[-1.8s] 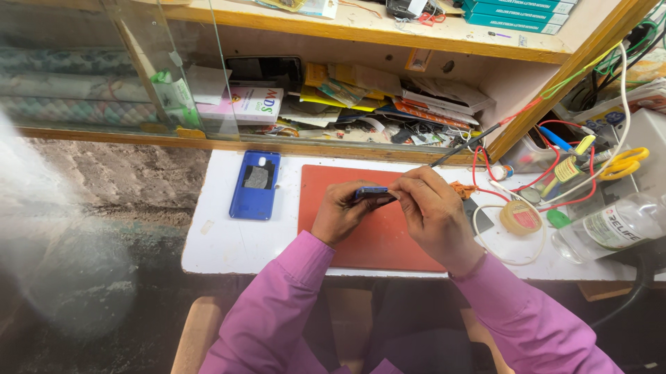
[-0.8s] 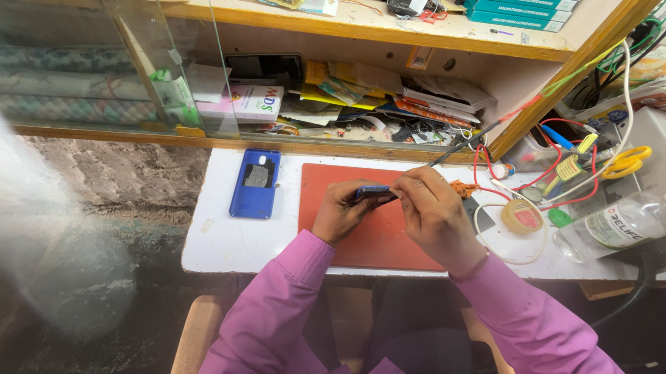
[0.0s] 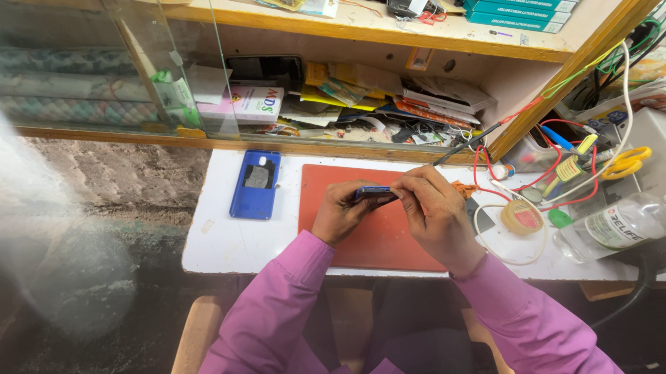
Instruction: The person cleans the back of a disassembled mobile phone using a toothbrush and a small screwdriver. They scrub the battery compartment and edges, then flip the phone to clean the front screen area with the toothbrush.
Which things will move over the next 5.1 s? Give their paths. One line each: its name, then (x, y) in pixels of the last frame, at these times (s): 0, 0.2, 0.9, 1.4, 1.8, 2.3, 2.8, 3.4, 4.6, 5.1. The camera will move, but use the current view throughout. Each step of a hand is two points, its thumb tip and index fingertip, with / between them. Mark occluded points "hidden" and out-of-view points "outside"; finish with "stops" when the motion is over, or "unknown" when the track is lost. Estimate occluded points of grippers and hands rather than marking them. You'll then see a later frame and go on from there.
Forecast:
blue phone without back cover: (375, 192) (375, 192) (376, 193) (376, 193) (380, 193) (378, 193) (378, 190) (382, 191) (390, 194) (388, 195)
black soldering iron: (451, 154) (450, 154) (451, 154) (451, 153) (466, 150) (517, 153) (539, 168) stops
pink and white toothbrush: hidden hidden hidden hidden hidden (462, 231) (461, 226) (466, 227) (429, 229) (428, 231)
left hand: (379, 198)/(384, 193) (379, 198)/(385, 192) (380, 198)/(385, 193) (379, 198)/(384, 192) (376, 199)/(384, 193) (376, 197)/(381, 188) (377, 194)/(377, 178) (381, 194)/(383, 183) (387, 200)/(390, 194) (387, 200)/(392, 193)
right hand: (399, 189)/(398, 185) (396, 190)/(396, 185) (399, 192)/(398, 187) (396, 192)/(397, 184) (409, 187)/(409, 180) (492, 178)/(483, 165) (458, 229)/(463, 220) (472, 263)/(477, 237) (442, 268)/(438, 240) (443, 270)/(439, 238)

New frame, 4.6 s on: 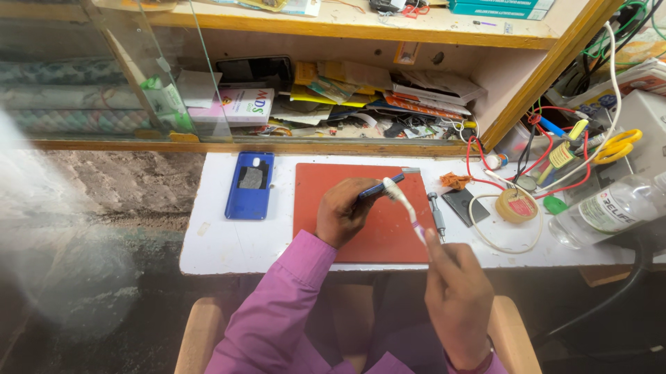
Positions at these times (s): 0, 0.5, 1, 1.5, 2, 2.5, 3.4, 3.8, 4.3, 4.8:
blue phone without back cover: (379, 188) (377, 189) (380, 186) (377, 190) (377, 188) (350, 189) (367, 210) (366, 206) (371, 203) (358, 196)
pink and white toothbrush: (414, 220) (413, 222) (394, 231) (419, 215) (425, 214) (506, 214) (522, 206) stops
left hand: (376, 195)/(379, 188) (377, 194)/(380, 187) (372, 197)/(376, 185) (376, 195)/(378, 186) (372, 194)/(374, 185) (356, 165)/(348, 154) (377, 214)/(360, 185) (358, 235)/(343, 204) (341, 215)/(344, 207) (330, 189)/(336, 196)
right hand: (433, 259)/(427, 231) (434, 260)/(428, 229) (407, 267)/(404, 239) (431, 250)/(432, 225) (434, 239)/(433, 219) (506, 227)/(510, 216) (483, 209)/(487, 198) (450, 232)/(450, 221) (455, 237)/(454, 225) (458, 237)/(457, 225)

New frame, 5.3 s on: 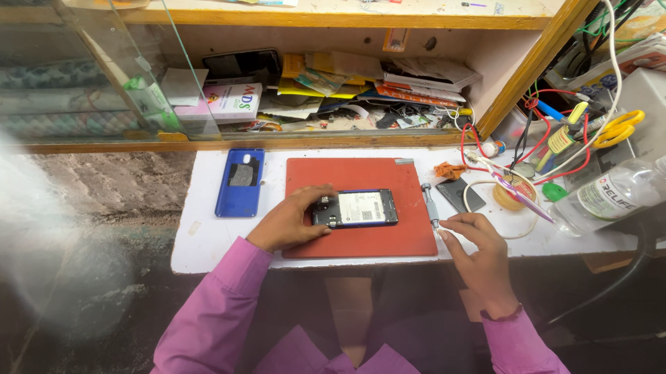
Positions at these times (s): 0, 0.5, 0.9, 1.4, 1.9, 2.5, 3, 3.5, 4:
black phone battery: (460, 195) (460, 195) (460, 195) (460, 195) (460, 195) (453, 191) (462, 173) (456, 158) (496, 145)
looped white cable: (465, 201) (465, 201) (465, 201) (465, 201) (465, 201) (465, 201) (477, 170) (485, 150) (496, 168)
left hand: (328, 234)/(333, 197) (328, 236)/(324, 195) (329, 236)/(322, 196) (319, 217)/(317, 197) (312, 211)/(308, 209) (317, 213)/(312, 207) (317, 214)/(312, 208) (319, 216)/(313, 208) (317, 216)/(310, 203)
right hand: (443, 234)/(443, 222) (425, 214)/(430, 201) (434, 204)/(439, 189) (481, 203)/(489, 191) (520, 208)/(504, 233) (456, 199)/(460, 187) (461, 182)/(466, 178) (453, 167)/(465, 156) (505, 140)/(511, 132)

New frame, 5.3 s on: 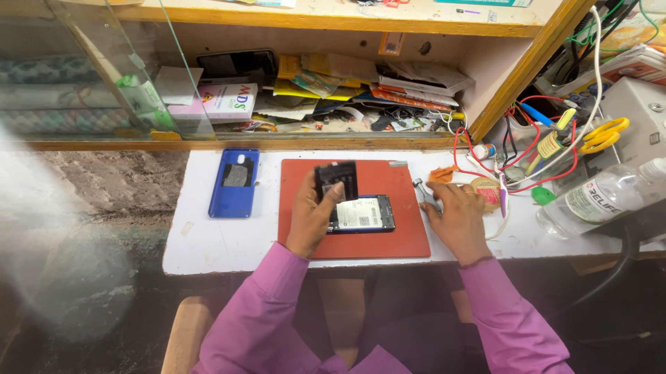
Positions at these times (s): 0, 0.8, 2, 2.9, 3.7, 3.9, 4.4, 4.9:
small silver screwdriver: (428, 198) (430, 203) (430, 206) (401, 210) stops
black phone battery: (336, 181) (367, 204) (363, 205) stops
left hand: (341, 187)/(337, 175) (357, 212)/(361, 201) (361, 210)/(366, 201) stops
right hand: (425, 206)/(428, 187) (413, 206)/(413, 191) (410, 207)/(412, 205) (378, 215)/(376, 198) (379, 212)/(378, 196) stops

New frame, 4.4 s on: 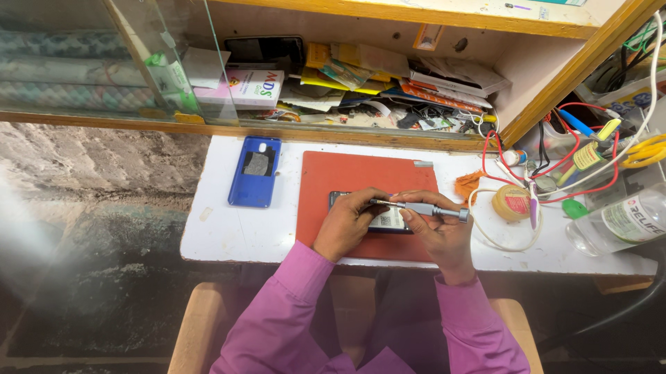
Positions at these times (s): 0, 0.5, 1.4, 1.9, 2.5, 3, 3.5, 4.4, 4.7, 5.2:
small silver screwdriver: (427, 210) (426, 210) (428, 211) (429, 210) (432, 210) (430, 211) (431, 211) (426, 212) (425, 211) (465, 189)
right hand: (404, 213)/(405, 197) (405, 213)/(405, 198) (406, 214)/(407, 198) (407, 213)/(407, 198) (409, 214)/(412, 199) (407, 215)/(409, 199) (408, 214)/(409, 200) (405, 215)/(406, 199) (403, 216)/(403, 199) (450, 187)/(461, 185)

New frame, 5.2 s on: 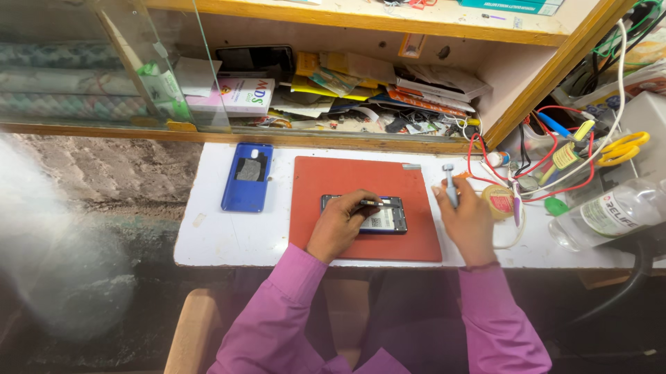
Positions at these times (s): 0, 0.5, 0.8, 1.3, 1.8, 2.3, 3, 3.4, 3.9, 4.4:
pink and white toothbrush: (517, 204) (517, 204) (521, 193) (518, 216) (465, 245) outside outside (541, 301) (402, 284) (408, 232)
small silver screwdriver: (452, 189) (435, 199) stops
left hand: (372, 209)/(377, 201) (370, 211)/(376, 203) (370, 210)/(377, 202) (369, 211)/(376, 203) (367, 211)/(375, 202) (358, 213)/(371, 202) (356, 210)/(372, 199) (350, 215)/(367, 202) (357, 214)/(372, 198) (358, 215)/(374, 196)
right hand: (437, 188)/(448, 186) (467, 193)/(471, 193) (514, 194)/(526, 192) (507, 235)/(513, 214) (456, 233)/(448, 220) outside outside (557, 241)/(552, 253) (403, 313)/(403, 282) (404, 257)/(411, 225)

